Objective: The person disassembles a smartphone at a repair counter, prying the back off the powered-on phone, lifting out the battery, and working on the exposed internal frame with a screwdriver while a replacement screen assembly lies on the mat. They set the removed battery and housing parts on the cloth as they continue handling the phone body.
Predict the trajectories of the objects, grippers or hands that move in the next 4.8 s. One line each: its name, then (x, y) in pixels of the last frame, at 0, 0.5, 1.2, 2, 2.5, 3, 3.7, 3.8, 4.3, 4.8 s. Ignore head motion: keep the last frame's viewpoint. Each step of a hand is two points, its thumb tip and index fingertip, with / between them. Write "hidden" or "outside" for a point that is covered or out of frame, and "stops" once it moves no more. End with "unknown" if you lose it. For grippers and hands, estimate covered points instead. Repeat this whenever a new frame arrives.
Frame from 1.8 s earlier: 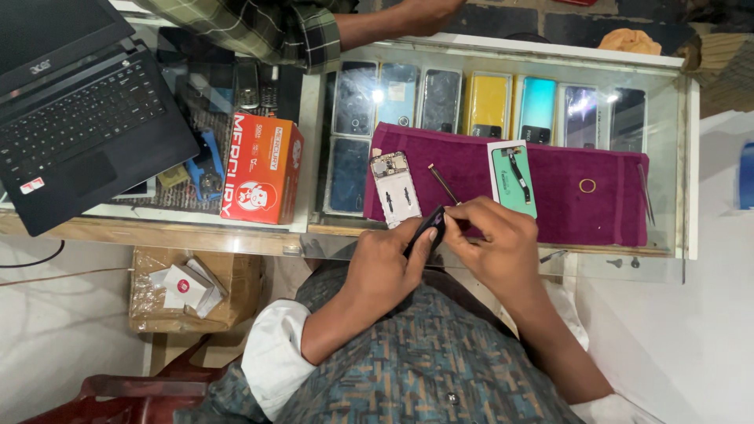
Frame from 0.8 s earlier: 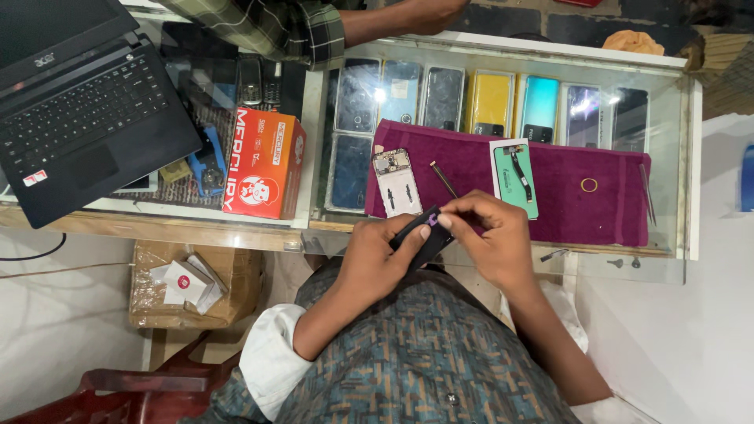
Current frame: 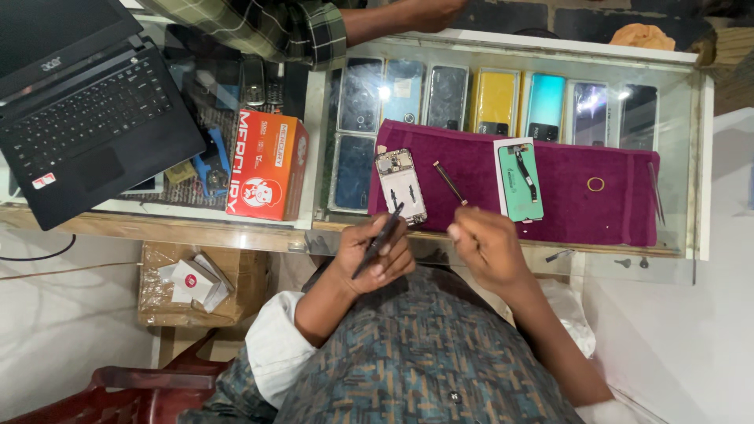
black phone battery with yellow sticker: (378, 241) (382, 231) (401, 235) (406, 245) (410, 246) (415, 243) (411, 229) (412, 228) (414, 233) (419, 228)
left hand: (379, 217)/(380, 250) (391, 221)/(379, 250) (405, 227)/(411, 215) (412, 236)/(412, 228) (414, 237)/(418, 225) (421, 233)/(423, 222) (420, 232)/(419, 217) (420, 228)/(421, 217) (421, 231)/(421, 216) (427, 233)/(428, 213)
right hand: (449, 226)/(465, 241) (430, 226)/(432, 194) (417, 205)/(415, 192) (417, 220)/(421, 209) (422, 223)/(425, 212) (434, 217)/(434, 207) (426, 210)/(433, 202) (429, 207)/(436, 201) (434, 215)/(434, 205) (436, 205)/(447, 202)

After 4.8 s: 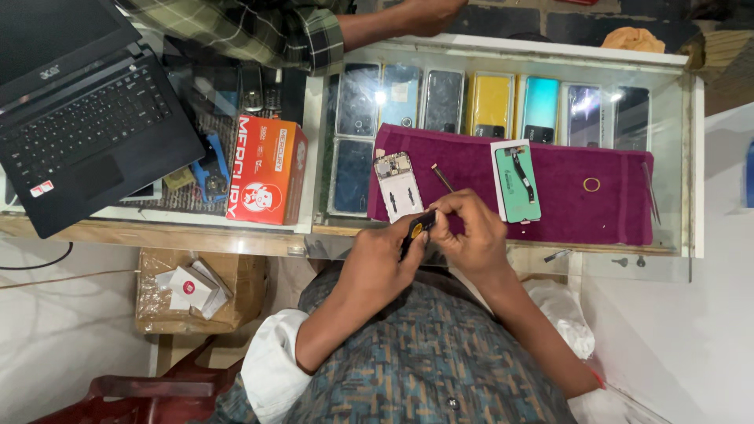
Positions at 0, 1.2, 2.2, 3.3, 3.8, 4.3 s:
black phone battery with yellow sticker: (417, 232) (427, 238) (424, 235) (425, 233) (419, 243) (429, 243)
left hand: (425, 236)/(426, 216) (432, 250)/(436, 213) (431, 238)/(434, 209) (433, 239)/(434, 219) (425, 234)/(428, 231) (435, 234)/(438, 235)
right hand: (433, 209)/(444, 206) (450, 220)/(456, 211) (454, 214)/(453, 205) (458, 200)/(469, 203) (514, 215)/(504, 217) (502, 298)/(490, 274)

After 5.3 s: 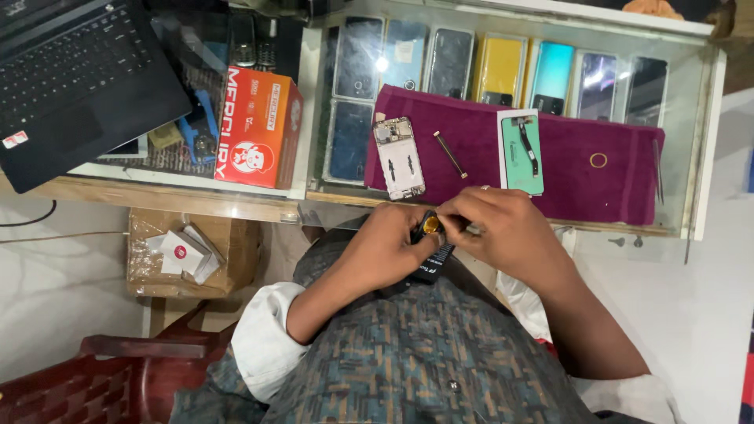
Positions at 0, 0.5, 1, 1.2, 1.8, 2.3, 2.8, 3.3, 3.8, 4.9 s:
black phone battery with yellow sticker: (431, 246) (425, 234) (430, 230) (429, 231) (436, 231) (438, 231) (427, 241) (409, 240) (406, 242) (380, 158)
left hand: (437, 239)/(440, 230) (433, 227)/(429, 223) (437, 222)/(428, 218) (438, 223)/(428, 221) (443, 227)/(431, 226) (444, 230)/(434, 227) (435, 231)/(443, 236) (414, 225)/(426, 235) (411, 224)/(423, 238) (385, 147)/(392, 162)
right hand: (441, 225)/(447, 213) (437, 210)/(441, 198) (443, 204)/(444, 194) (441, 210)/(443, 199) (455, 203)/(446, 196) (449, 203)/(456, 193) (444, 206)/(452, 204) (434, 211)/(447, 202) (438, 211)/(447, 204) (507, 231)/(498, 237)

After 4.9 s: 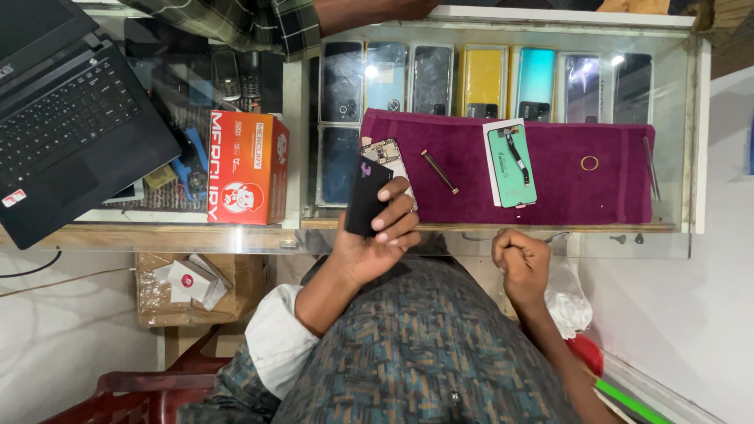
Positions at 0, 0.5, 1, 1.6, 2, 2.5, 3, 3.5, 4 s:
black phone battery with yellow sticker: (369, 197) (395, 184) (483, 204) (524, 256) (458, 259) (411, 262) (455, 243) (599, 193) (594, 195)
opened smartphone body with exposed internals: (389, 172) (389, 172) (389, 172) (389, 172) (389, 172) (389, 172) (389, 172) (403, 177) (401, 177)
left hand: (373, 186)/(380, 199) (385, 168)/(398, 167) (480, 201)/(473, 213) (531, 251)/(522, 249) (446, 257)/(440, 254) (390, 255)/(386, 253) (440, 233)/(432, 238) (407, 173)/(393, 165) (396, 159)/(377, 139)
right hand: (506, 248)/(497, 256) (526, 297)/(520, 281) (542, 241)/(544, 225) (545, 256)/(552, 253) (466, 258)/(468, 252) (412, 259)/(413, 257) (459, 237)/(463, 236) (599, 188)/(608, 176) (441, 194)/(441, 173)

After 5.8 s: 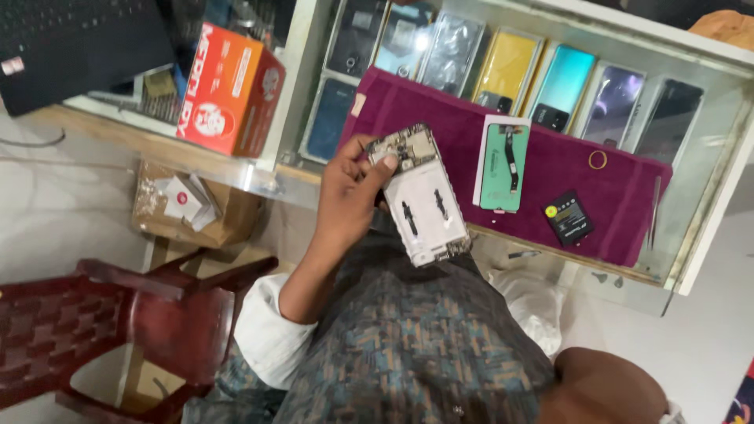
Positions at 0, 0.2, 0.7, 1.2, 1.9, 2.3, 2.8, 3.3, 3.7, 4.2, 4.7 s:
opened smartphone body with exposed internals: (419, 196) (421, 198) (423, 202) (396, 196) (353, 188) (330, 188) (338, 189) (352, 184) (364, 177) (363, 161) (357, 157)
left hand: (394, 159)/(395, 150) (392, 165)/(391, 159) (399, 182)/(393, 175) (366, 190)/(358, 185) (305, 187)/(314, 173) (274, 182)/(291, 176) (280, 193)/(290, 176) (297, 179)/(314, 176) (310, 169)/(326, 166) (308, 153)/(323, 148) (297, 147)/(312, 139)
right hand: (545, 381)/(523, 356) (479, 239)/(479, 201) (458, 221)/(451, 214) (436, 209)/(441, 201) (352, 180)/(357, 178) (328, 188)/(334, 184) (335, 181)/(337, 182) (357, 179)/(368, 186) (373, 184)/(387, 192) (398, 182)/(403, 186) (419, 254)/(426, 231)

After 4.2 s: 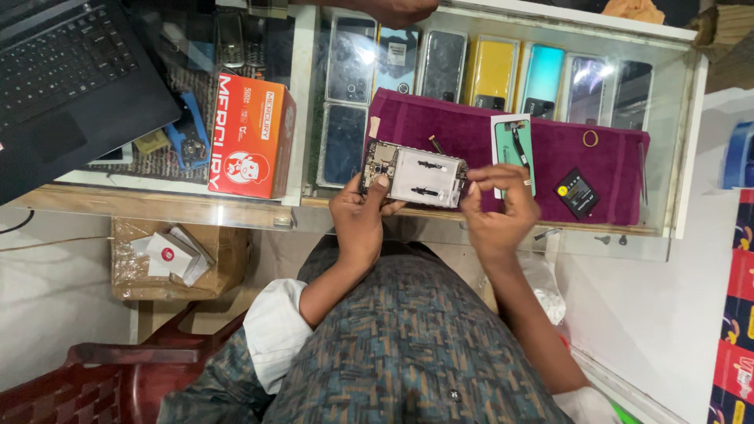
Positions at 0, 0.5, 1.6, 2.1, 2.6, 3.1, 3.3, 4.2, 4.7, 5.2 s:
opened smartphone body with exposed internals: (413, 174) (407, 170) (393, 180) (393, 179) (396, 177) (394, 177) (393, 178) (396, 179) (396, 176) (391, 173)
left hand: (383, 176)/(388, 169) (373, 172)/(378, 162) (370, 178)/(376, 174) (372, 177)/(377, 173) (374, 177)/(378, 173) (373, 177)/(379, 174) (374, 176)/(378, 172) (375, 177)/(378, 173) (373, 173)/(377, 168) (367, 172)/(370, 166)
right hand: (477, 185)/(485, 188) (485, 248)/(486, 227) (413, 180)/(420, 178) (415, 178)/(420, 176) (419, 176)/(421, 172) (420, 178)/(423, 179) (420, 176)/(425, 177) (420, 182)/(426, 181) (434, 178)/(434, 187) (454, 231)/(450, 236)

